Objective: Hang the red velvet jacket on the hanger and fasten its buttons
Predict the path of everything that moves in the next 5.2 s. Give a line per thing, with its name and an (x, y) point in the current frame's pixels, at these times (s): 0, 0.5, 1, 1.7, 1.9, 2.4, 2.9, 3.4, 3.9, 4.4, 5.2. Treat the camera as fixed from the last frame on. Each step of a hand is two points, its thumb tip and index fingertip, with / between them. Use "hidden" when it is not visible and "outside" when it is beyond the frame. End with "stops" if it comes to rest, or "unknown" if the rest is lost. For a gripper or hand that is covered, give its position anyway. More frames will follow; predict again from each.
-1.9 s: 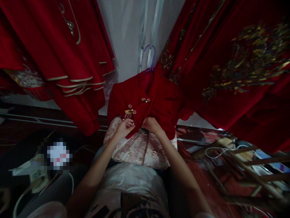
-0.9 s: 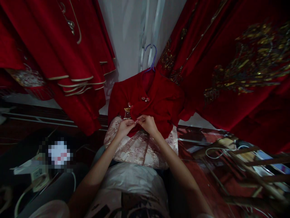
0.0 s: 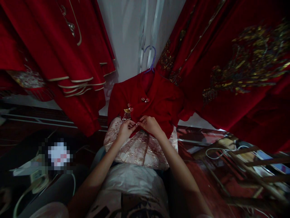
left hand: (136, 126)/(135, 125) (137, 125)/(135, 126) (136, 126)/(134, 126) (130, 113)/(131, 112) (130, 111)/(132, 110) (132, 110)/(133, 109) (146, 103)/(148, 99) (149, 102)/(150, 101) (145, 100)/(149, 102) (144, 104)/(148, 103) (146, 102)/(146, 103)
right hand: (140, 123)/(140, 122) (140, 124)/(139, 122) (138, 124)/(138, 123) (145, 131)/(144, 130) (146, 130)/(145, 129) (145, 132)/(144, 130) (153, 139)/(150, 136) (152, 132)/(147, 131) (152, 130)/(148, 129) (151, 130)/(147, 128) (151, 118)/(149, 116)

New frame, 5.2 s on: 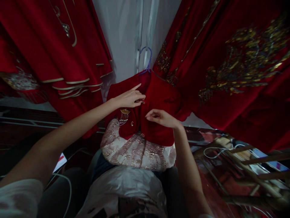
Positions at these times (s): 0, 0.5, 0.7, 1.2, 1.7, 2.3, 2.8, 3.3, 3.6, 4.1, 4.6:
red velvet jacket: (145, 107) (142, 106) (140, 106) (144, 105) (142, 91) (122, 112) stops
pink brocade dress: (138, 151) (138, 151) (138, 151) (138, 151) (138, 151) (142, 131) (141, 132) (142, 139) (142, 138) (145, 137) (145, 135)
purple hanger: (148, 68) (148, 68) (148, 68) (148, 68) (148, 68) (148, 68) (148, 68) (148, 68) (148, 68) (147, 79) (145, 78)
left hand: (142, 103)/(143, 104) (141, 99)/(141, 100) (139, 102)/(140, 102) (136, 98)/(134, 97) (131, 88)/(127, 90) (123, 88)/(122, 88) (113, 101)/(113, 104) (151, 111)/(147, 114) (154, 110)/(152, 111) (152, 112)/(151, 112) (149, 115)/(149, 114)
right hand: (147, 119)/(146, 117) (140, 77)/(140, 75) (138, 76)/(142, 74) unknown

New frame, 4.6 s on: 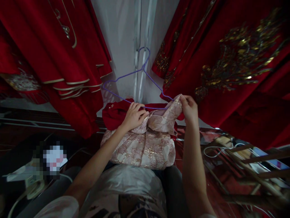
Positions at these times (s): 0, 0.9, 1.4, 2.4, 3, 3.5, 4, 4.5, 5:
red velvet jacket: (118, 113) (118, 113) (118, 113) (110, 112) (124, 102) (128, 99) (134, 97) (136, 96) (140, 102)
pink brocade dress: (144, 134) (139, 129) (138, 129) (138, 128) (141, 130) (137, 143) stops
purple hanger: (143, 78) (142, 75) (142, 74) (140, 74) (142, 72) stops
left hand: (149, 114)/(148, 114) (106, 94)/(106, 98) (110, 89)/(113, 91) (111, 84)/(111, 87) (135, 80)/(136, 81) (134, 85)/(132, 86) (138, 86)/(136, 86) stops
right hand: (182, 96)/(179, 97) (168, 83)/(168, 84) (167, 83)/(168, 84) (169, 83)/(169, 84) (162, 84)/(164, 93) (156, 88)/(159, 87) (190, 93)/(188, 87) (184, 94)/(187, 90) (142, 100)/(144, 94)

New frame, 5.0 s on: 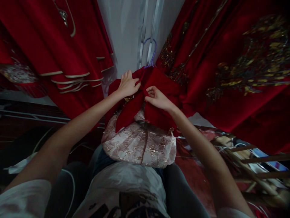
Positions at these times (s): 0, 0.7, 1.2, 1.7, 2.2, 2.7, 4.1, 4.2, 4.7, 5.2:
left hand: (140, 83)/(138, 83) (144, 103)/(143, 99) (144, 103)/(141, 98) (142, 104)/(141, 102) (142, 103)/(144, 101) (146, 101)/(147, 100) (144, 108)/(150, 99) (141, 107)/(146, 103) (133, 106)/(128, 105) (131, 103)/(131, 103)
right hand: (146, 97)/(148, 91) (147, 101)/(151, 96) (147, 99)/(151, 95) (147, 100)/(148, 97) (148, 99)/(146, 97) (150, 98)/(148, 94) (155, 113)/(155, 99) (158, 111)/(159, 102) (162, 117)/(162, 114) (156, 116)/(158, 112)

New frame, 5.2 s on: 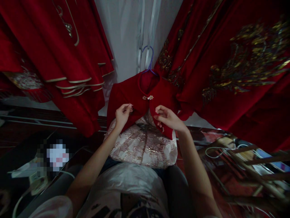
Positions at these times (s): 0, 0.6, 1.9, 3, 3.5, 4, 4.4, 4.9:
left hand: (131, 106)/(131, 106) (131, 109)/(132, 106) (134, 110)/(135, 106) (128, 123)/(128, 121) (136, 125)/(135, 123) (138, 127)/(138, 124) stops
right hand: (155, 117)/(157, 113) (134, 109)/(136, 106) (136, 108)/(136, 107) (149, 118)/(147, 118) (150, 122)/(149, 120) (141, 125)/(141, 123) (141, 123)/(141, 123) (146, 123)/(146, 121)

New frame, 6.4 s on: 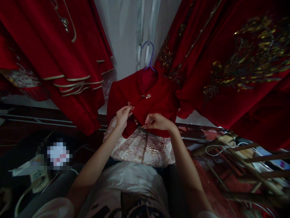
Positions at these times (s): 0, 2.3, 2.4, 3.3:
red velvet jacket: (145, 101) (147, 88) (145, 89) (119, 116)
pink brocade dress: (141, 148) (141, 148) (141, 148) (143, 128)
right hand: (146, 128)/(146, 124) (176, 80)/(176, 83) (177, 79)/(177, 86) (184, 85)/(182, 85)

